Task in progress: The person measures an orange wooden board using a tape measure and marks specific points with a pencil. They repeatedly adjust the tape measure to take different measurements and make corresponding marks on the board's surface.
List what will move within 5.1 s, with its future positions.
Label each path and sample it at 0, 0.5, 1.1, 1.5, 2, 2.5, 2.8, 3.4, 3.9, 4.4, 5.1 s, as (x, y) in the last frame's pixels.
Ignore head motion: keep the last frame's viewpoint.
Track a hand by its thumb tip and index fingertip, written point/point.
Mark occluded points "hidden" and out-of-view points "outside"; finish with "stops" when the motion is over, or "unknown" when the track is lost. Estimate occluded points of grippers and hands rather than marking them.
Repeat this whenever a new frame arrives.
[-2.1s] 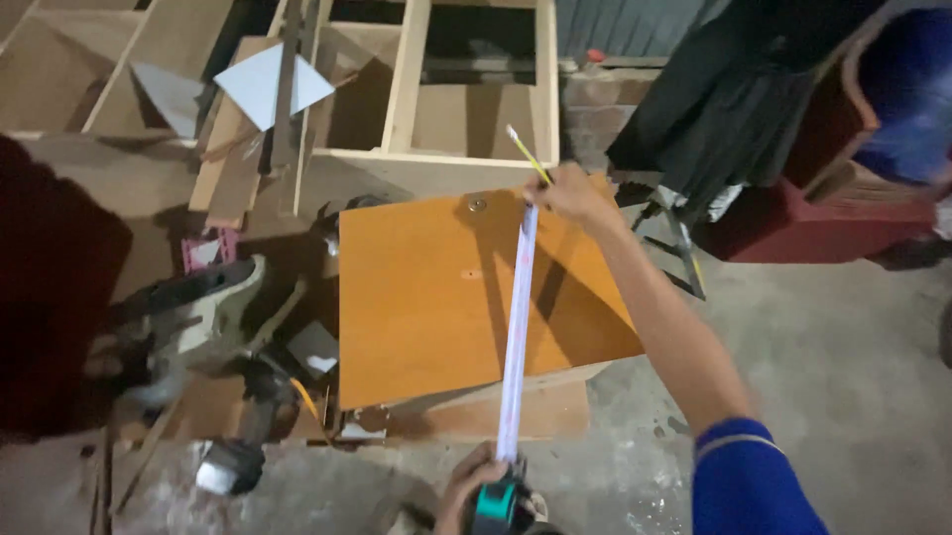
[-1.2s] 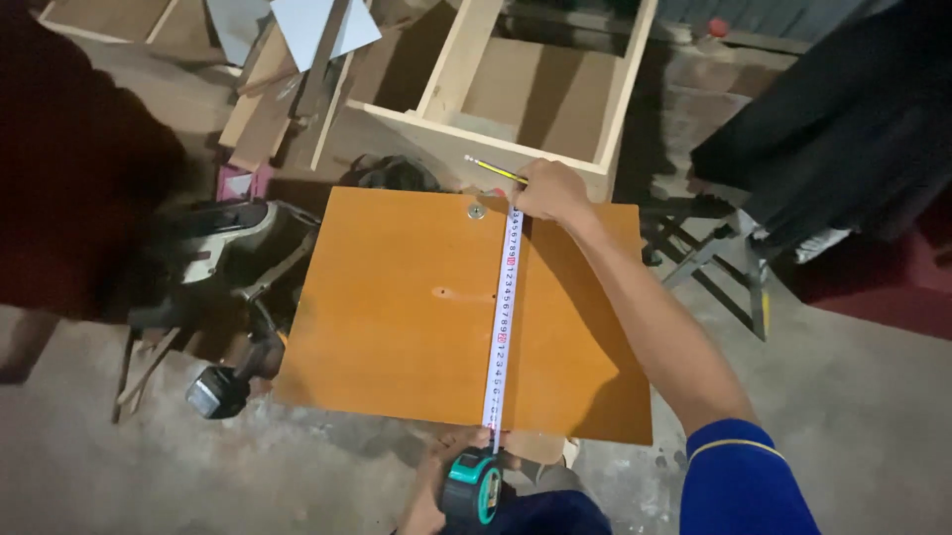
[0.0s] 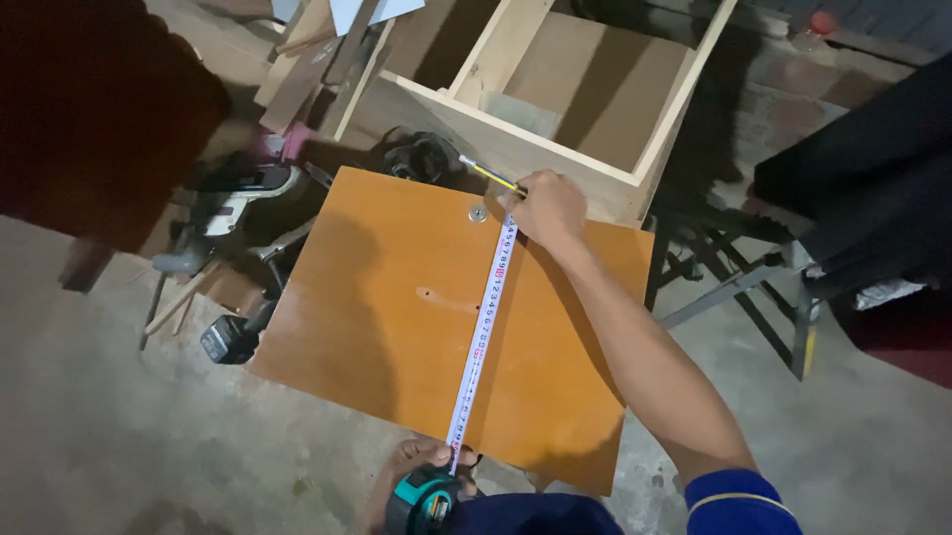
teal and black tape measure: (424, 501) (421, 502) (422, 501) (467, 517) (466, 520) (470, 513) (472, 510) (458, 507) (464, 507) (461, 506) (426, 489)
yellow striped pencil: (494, 177) (488, 180) (488, 181) (532, 183) (594, 172) (551, 203) (525, 195) (516, 210) (514, 217) (516, 224) (475, 200)
left hand: (449, 454)/(461, 454) (449, 448)/(470, 455) (448, 446)/(467, 453) (489, 461)/(508, 462) (492, 462)/(510, 463) (493, 456)/(511, 459) (492, 451)/(504, 465) (468, 451)/(473, 451) (492, 458)/(493, 458) (488, 458)/(491, 453) (469, 476)/(459, 451)
right hand: (504, 195)/(515, 204) (501, 196)/(504, 191) (498, 193)/(505, 192) (530, 199)/(549, 204) (597, 121)/(531, 188) (527, 263)/(518, 277) (515, 252)/(502, 263) (519, 282)/(517, 287) (522, 285)/(530, 283) (524, 286)/(527, 292) (457, 255)/(452, 261)

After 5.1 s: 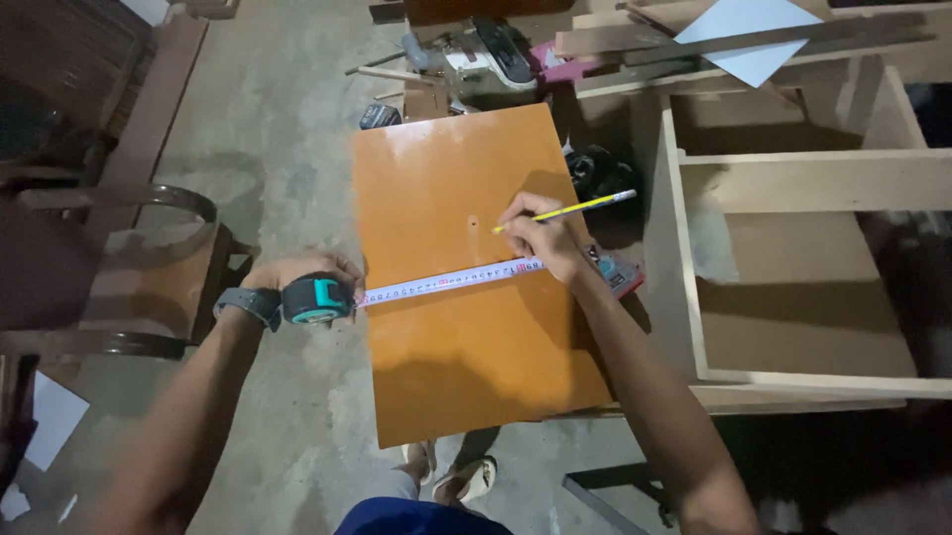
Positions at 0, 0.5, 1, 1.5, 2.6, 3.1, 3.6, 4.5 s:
teal and black tape measure: (317, 299) (316, 295) (313, 297) (313, 301) (315, 334) stops
yellow striped pencil: (565, 211) (560, 217) (558, 218) (555, 224) (554, 259) (553, 259) (557, 265) (561, 269)
left hand: (341, 328)/(358, 314) (362, 308)/(363, 312) (363, 293)/(358, 304) (362, 295)/(357, 308) (366, 333)/(365, 347) (366, 339)/(365, 349) (365, 326)/(366, 338) (371, 331)/(370, 342)
right hand: (509, 223)/(502, 222) (508, 248)/(502, 248) (497, 253)/(493, 250) (500, 249)/(493, 247) (496, 285)/(495, 286) (500, 283)/(499, 286) (501, 285)/(498, 288) (497, 291)/(498, 294)

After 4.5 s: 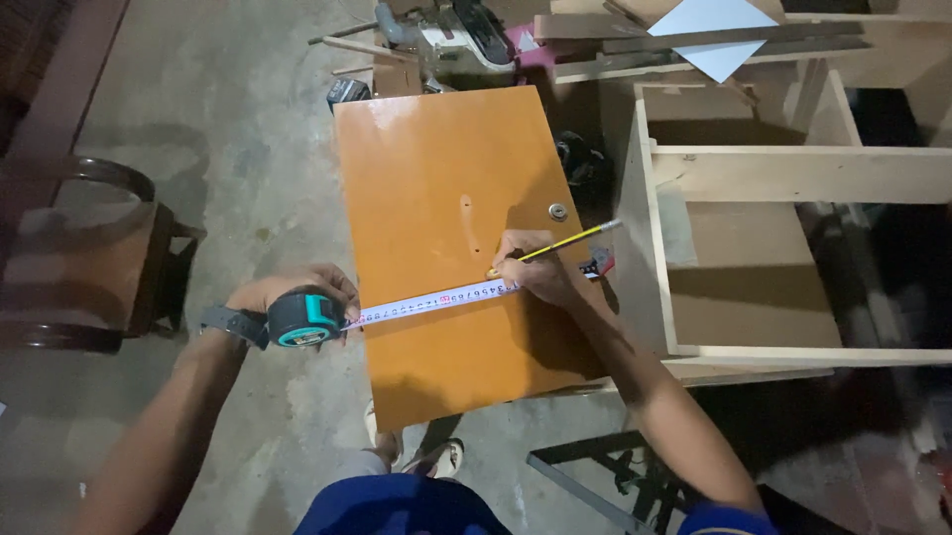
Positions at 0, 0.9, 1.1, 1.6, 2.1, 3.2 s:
teal and black tape measure: (306, 317) (293, 253) (308, 185) (318, 164) (331, 62) (373, 140)
yellow striped pencil: (556, 245) (607, 273) (587, 371) (530, 383) (524, 401) (395, 314)
left hand: (364, 309)/(362, 321) (338, 241)/(343, 254) (342, 170)/(355, 179) (366, 152)/(358, 167) (377, 66)/(370, 86) (415, 145)/(410, 154)
right hand: (493, 267)/(494, 270) (572, 206)/(564, 212) (595, 301)/(616, 297) (552, 334)/(569, 325) (551, 355)/(574, 361) (435, 284)/(463, 293)

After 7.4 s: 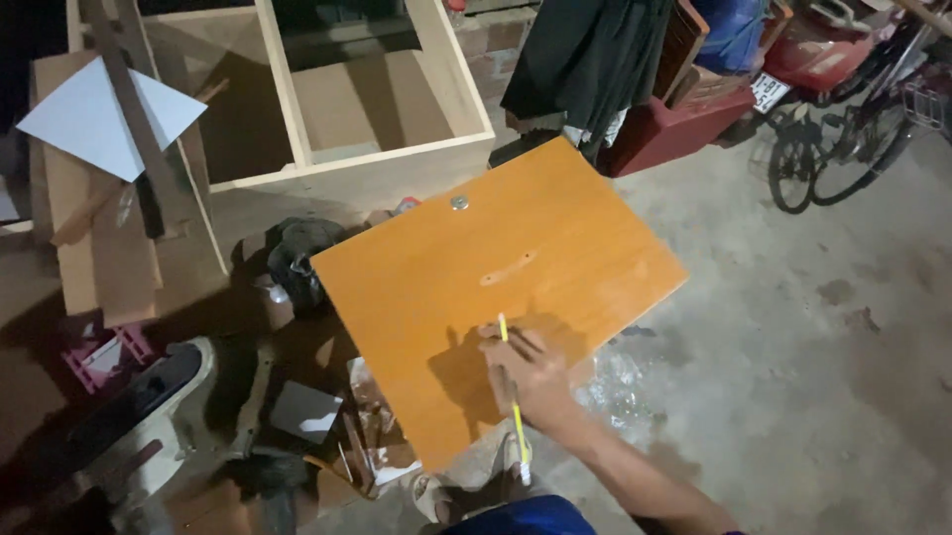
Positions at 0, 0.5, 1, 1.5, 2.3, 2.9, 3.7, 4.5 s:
teal and black tape measure: hidden (344, 294) (426, 285) (589, 403) (331, 378) (312, 396) (294, 415) (365, 410)
yellow striped pencil: (515, 401) (587, 403) (689, 337) (648, 372) (529, 241) (477, 261) (457, 244) (524, 231)
black cabinet handle: hidden (393, 252) (430, 235) (417, 245) (417, 245) (417, 245) (415, 249) (481, 246)
right hand: (496, 355)/(481, 352) (554, 377)/(539, 383) (649, 323)/(626, 321) (593, 374)/(587, 362) (507, 227)/(507, 221) (477, 238)/(479, 230) (442, 235)/(431, 208) (527, 222)/(523, 211)

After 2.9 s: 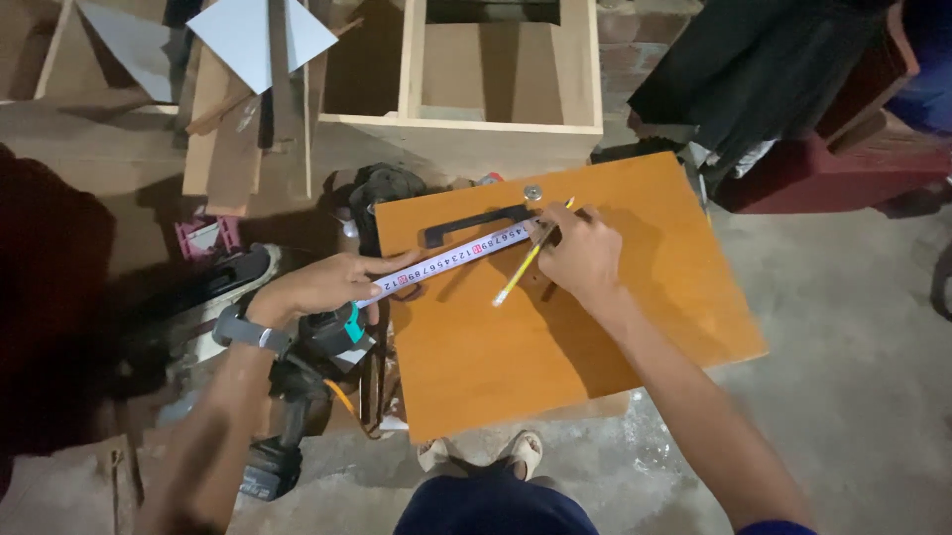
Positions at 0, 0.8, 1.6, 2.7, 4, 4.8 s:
teal and black tape measure: (333, 330) (311, 341) (372, 360) (439, 327) (416, 325) (411, 321)
yellow striped pencil: (531, 256) (516, 233) (590, 240) (654, 277) (669, 273) (672, 274)
black cabinet handle: (476, 221) (473, 225) (539, 242) stops
left hand: (378, 287)/(412, 256) (362, 303)/(365, 321) (416, 308)/(418, 323) (483, 287)/(459, 297) (458, 276)/(425, 295) (452, 269)/(425, 284)
right hand: (539, 234)/(543, 226) (504, 219)/(503, 189) (596, 232)/(596, 220) (634, 268)/(639, 254) (656, 243)/(663, 255) (650, 242)/(654, 246)

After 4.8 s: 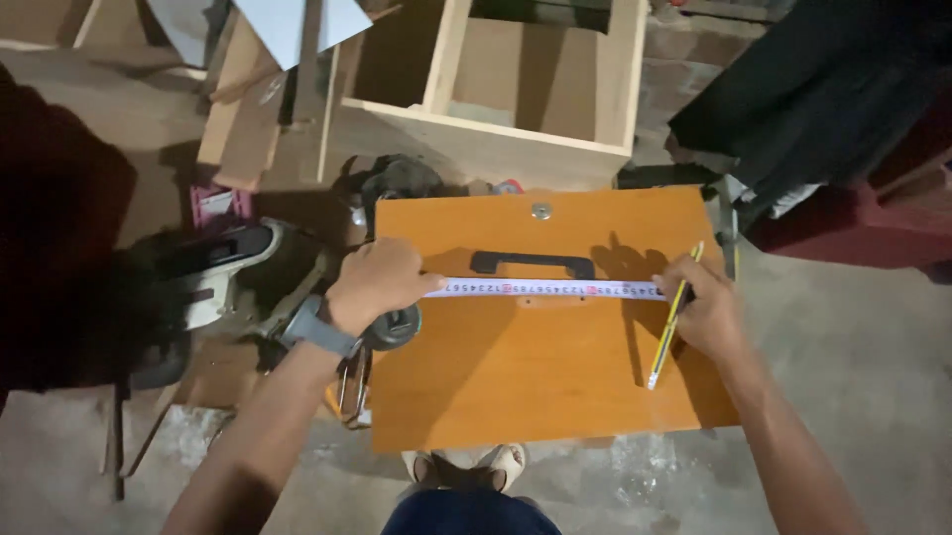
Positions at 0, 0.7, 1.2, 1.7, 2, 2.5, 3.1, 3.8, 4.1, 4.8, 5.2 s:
teal and black tape measure: (393, 324) (396, 312) (397, 312) (401, 313) (399, 317) (397, 326) (431, 352) (433, 383) (433, 378) (440, 377) (399, 355)
yellow striped pencil: (674, 317) (676, 317) (676, 316) (677, 317) (676, 319) (675, 313) (724, 299) (680, 316) (678, 340) (670, 327) (724, 312)
left hand: (442, 278)/(414, 287) (456, 271)/(410, 291) (450, 270)/(414, 289) (449, 272)/(413, 290) (449, 263)/(414, 282) (450, 282)/(412, 299) (486, 288)/(459, 308) (483, 336)/(469, 344) (481, 323)/(459, 345) (489, 317)/(460, 332) (460, 301)/(421, 318)
right hand: (657, 279)/(659, 284) (660, 278)/(665, 288) (658, 279)/(667, 291) (659, 280)/(663, 288) (659, 279)/(666, 284) (664, 275)/(669, 285) (730, 255)/(729, 275) (660, 287)/(682, 282) (663, 316)/(670, 311) (665, 311)/(669, 305) (713, 287)/(718, 283)

